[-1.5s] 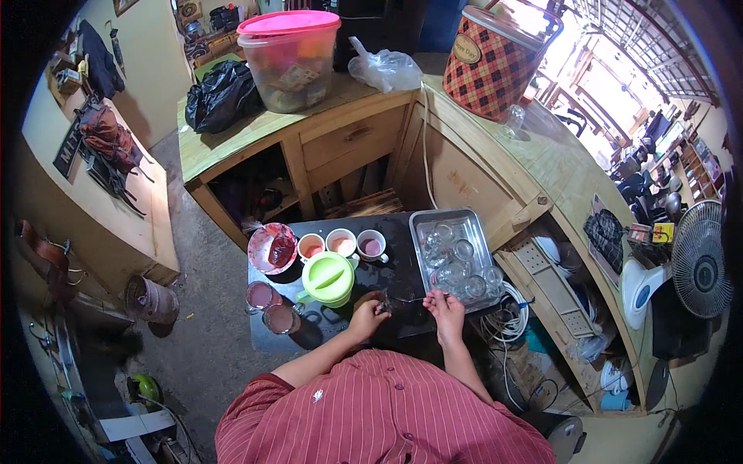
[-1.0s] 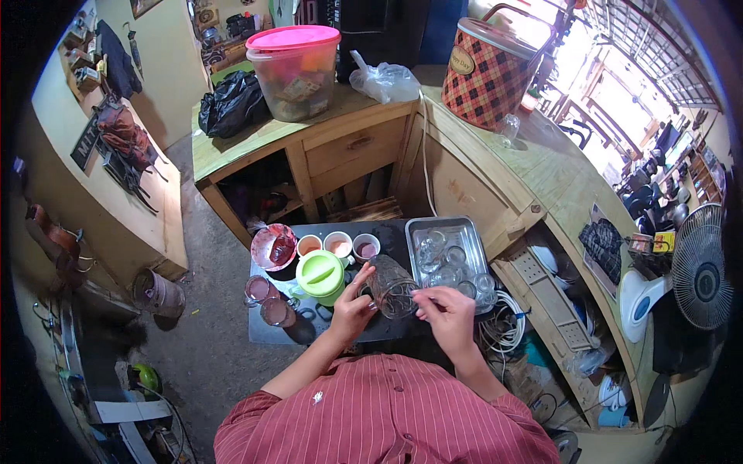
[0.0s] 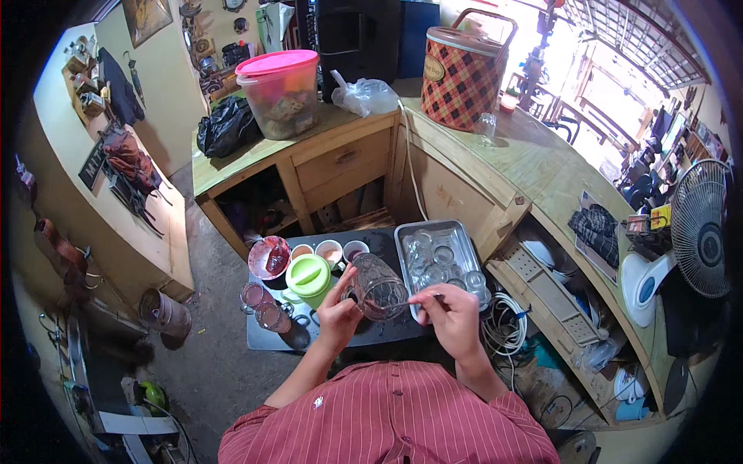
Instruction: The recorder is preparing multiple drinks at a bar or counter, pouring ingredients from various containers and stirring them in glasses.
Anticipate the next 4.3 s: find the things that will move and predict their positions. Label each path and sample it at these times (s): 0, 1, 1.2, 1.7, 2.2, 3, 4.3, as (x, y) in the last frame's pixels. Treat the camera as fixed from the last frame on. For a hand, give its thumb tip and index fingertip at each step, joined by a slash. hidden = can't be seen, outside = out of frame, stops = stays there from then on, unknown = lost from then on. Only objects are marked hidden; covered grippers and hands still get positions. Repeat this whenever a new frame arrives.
clear glass mug: (377, 289) (376, 290) (381, 292) (389, 286) (398, 283) (402, 274) (394, 280)
metal spoon: (406, 303) hidden hidden (408, 286) (407, 287) (405, 288) hidden
left hand: (362, 302)/(349, 306) (367, 309)/(356, 312) (371, 311)/(356, 314) (384, 312)/(363, 313) (390, 308)/(367, 311) (387, 298)/(375, 300) (378, 304)/(366, 306)
right hand: (419, 295)/(413, 300) (387, 299)/(394, 298) (397, 293)/(397, 291) (418, 295)/(407, 284) (420, 285)/(412, 283) (427, 290)/(424, 287) (419, 290)/(418, 287)

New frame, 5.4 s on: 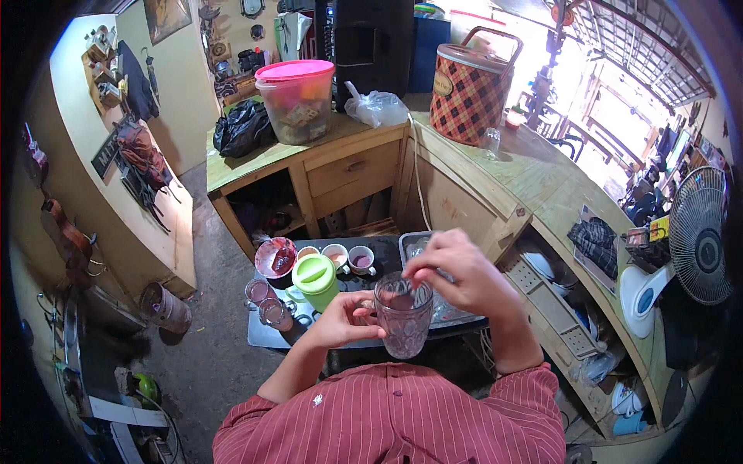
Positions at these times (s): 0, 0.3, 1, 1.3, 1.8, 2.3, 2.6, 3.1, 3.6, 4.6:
clear glass mug: (403, 317) (405, 325) (404, 316) (404, 310) (397, 298) (397, 292) (402, 302) (394, 293) (388, 281) (384, 279)
metal spoon: (411, 290) (407, 297) (427, 258) (421, 248) (400, 263) (400, 260) (398, 281) (401, 264) (403, 258) (383, 276)
left hand: (385, 335)/(393, 307) (384, 340)/(396, 309) (384, 322)/(359, 310) (384, 314)/(359, 308) (380, 300)/(381, 296) (380, 296)/(382, 293) (383, 301)/(386, 292) (379, 299)/(381, 288) (372, 304)/(366, 299) (369, 304)/(351, 307)
right hand: (425, 274)/(418, 268) (413, 271)/(408, 272) (415, 238)/(404, 242) (416, 215)/(403, 221) (401, 228)/(394, 236) (405, 218)/(397, 226) (395, 240)/(390, 244) (401, 228)/(390, 242) (406, 218)/(401, 235) (407, 285)/(393, 271)

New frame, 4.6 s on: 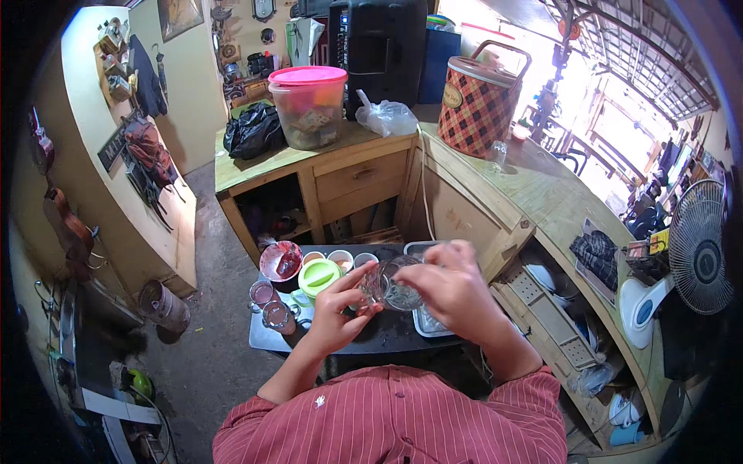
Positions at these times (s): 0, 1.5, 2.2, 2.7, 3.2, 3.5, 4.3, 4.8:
clear glass mug: (395, 284) (383, 332) (398, 318) (409, 305) (405, 290) (407, 281) (399, 274) (388, 267)
metal spoon: (397, 280) (399, 272) (410, 242) (410, 260) (411, 248) (415, 223) (439, 258) (415, 288)
left hand: (379, 308)/(361, 310) (348, 319)/(381, 299) (361, 298)/(378, 295) (386, 302)/(361, 305) (386, 297)/(386, 282) (391, 306)/(380, 296) (382, 300)/(367, 303) (375, 299)/(365, 300)
right hand: (420, 290)/(408, 275) (363, 240)/(352, 252) (383, 181)/(370, 199) (394, 203)/(386, 224) (414, 188)/(404, 207) (421, 210)/(414, 209) (446, 275)/(436, 252) (438, 292)/(443, 289)

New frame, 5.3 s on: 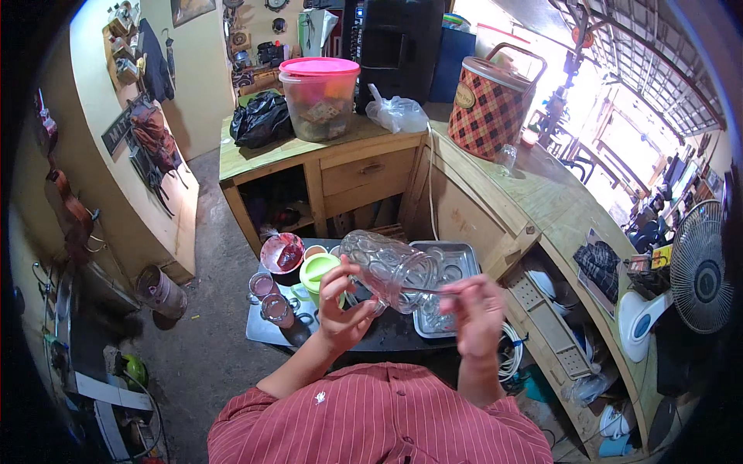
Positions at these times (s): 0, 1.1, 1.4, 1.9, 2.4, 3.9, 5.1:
clear glass mug: (389, 271) (401, 287) (404, 289) (407, 296) (405, 299) (401, 297) (385, 313)
metal spoon: (423, 291) (431, 306) (436, 300) (447, 293) (431, 304) (436, 299) (452, 323)
left hand: (376, 302)/(373, 304) (386, 313)/(377, 316) (385, 316)/(377, 317) (387, 322)/(369, 323) (391, 327)/(386, 323) (392, 324)/(389, 321) (381, 323)/(373, 321)
right hand: (476, 286)/(466, 289) (437, 300)/(449, 300) (438, 295)/(449, 297) (461, 286)/(462, 270) (468, 281)/(454, 283) (460, 292)/(457, 261) (479, 311)/(471, 311)

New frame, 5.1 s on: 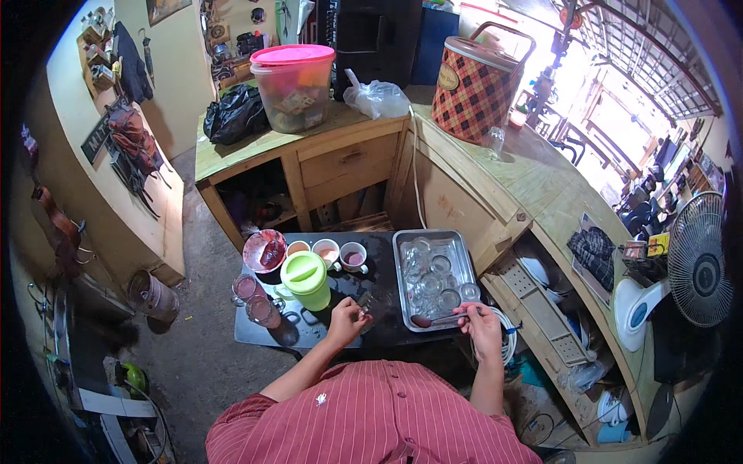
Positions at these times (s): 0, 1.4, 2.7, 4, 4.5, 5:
metal spoon: (441, 319) (368, 258) (394, 285) (369, 256) (365, 261) (375, 259)
left hand: (369, 318)/(360, 317) (339, 333)/(342, 323) (338, 340)/(339, 325) (336, 334)/(336, 328) stops
right hand: (470, 305)/(461, 306) (378, 252)/(373, 253) (425, 284)/(416, 286) (383, 250)/(378, 252) (376, 253)/(371, 257) (395, 250)/(387, 253)

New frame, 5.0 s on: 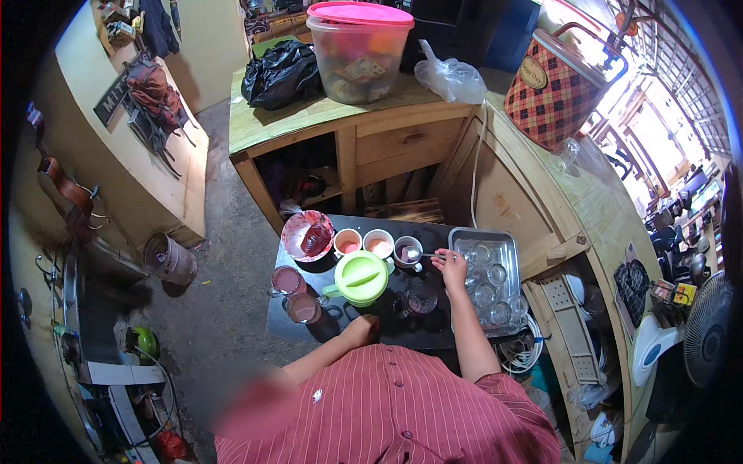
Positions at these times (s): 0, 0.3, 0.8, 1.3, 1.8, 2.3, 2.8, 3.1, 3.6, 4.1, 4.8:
metal spoon: (426, 255) (442, 273) (459, 289) (435, 312) (454, 304) (446, 310) (441, 312) (441, 311) (441, 310) (442, 308) (427, 302)
green lidded plastic pitcher: (361, 278) (361, 278) (361, 278) (361, 278) (358, 276) (389, 288) (376, 284) stops
left hand: (374, 330)/(375, 327) (373, 331)/(373, 327) (372, 330)/(372, 326) (359, 318)/(348, 310) (353, 276)/(345, 267) (398, 294)/(380, 269) (404, 296)/(386, 271) (407, 295)/(391, 271) stops
right hand: (449, 249)/(439, 250) (474, 271)/(462, 272) (482, 312)/(474, 309) (447, 331)/(443, 327) (483, 317)/(473, 313) (475, 321)/(465, 316) (468, 319)/(458, 316) (466, 317)/(456, 314) (463, 314)/(452, 311) (454, 312)/(448, 308) (429, 303)/(430, 300)

